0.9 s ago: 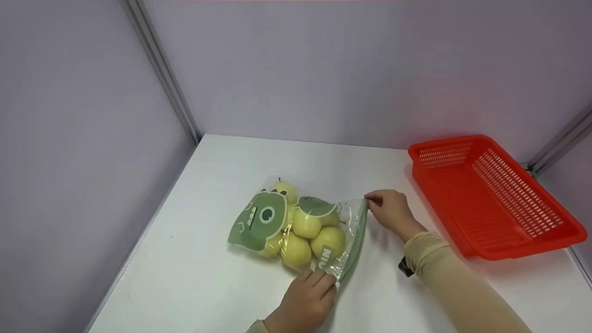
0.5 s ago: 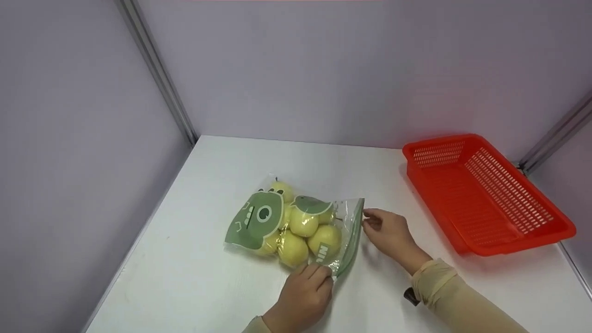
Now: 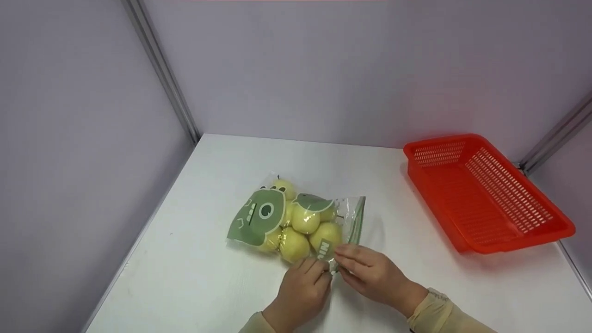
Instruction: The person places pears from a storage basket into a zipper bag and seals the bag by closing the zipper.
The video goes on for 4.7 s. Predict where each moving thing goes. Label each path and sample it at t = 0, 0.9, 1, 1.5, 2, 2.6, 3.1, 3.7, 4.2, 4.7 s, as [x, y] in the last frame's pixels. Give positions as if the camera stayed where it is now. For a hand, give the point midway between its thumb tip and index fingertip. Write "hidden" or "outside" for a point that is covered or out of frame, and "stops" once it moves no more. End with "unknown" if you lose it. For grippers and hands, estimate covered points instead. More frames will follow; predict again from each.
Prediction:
right hand: [337, 263] [328, 276] [328, 276] [325, 275] [330, 271] [338, 260] [340, 252] [343, 240] [345, 227] [349, 213]

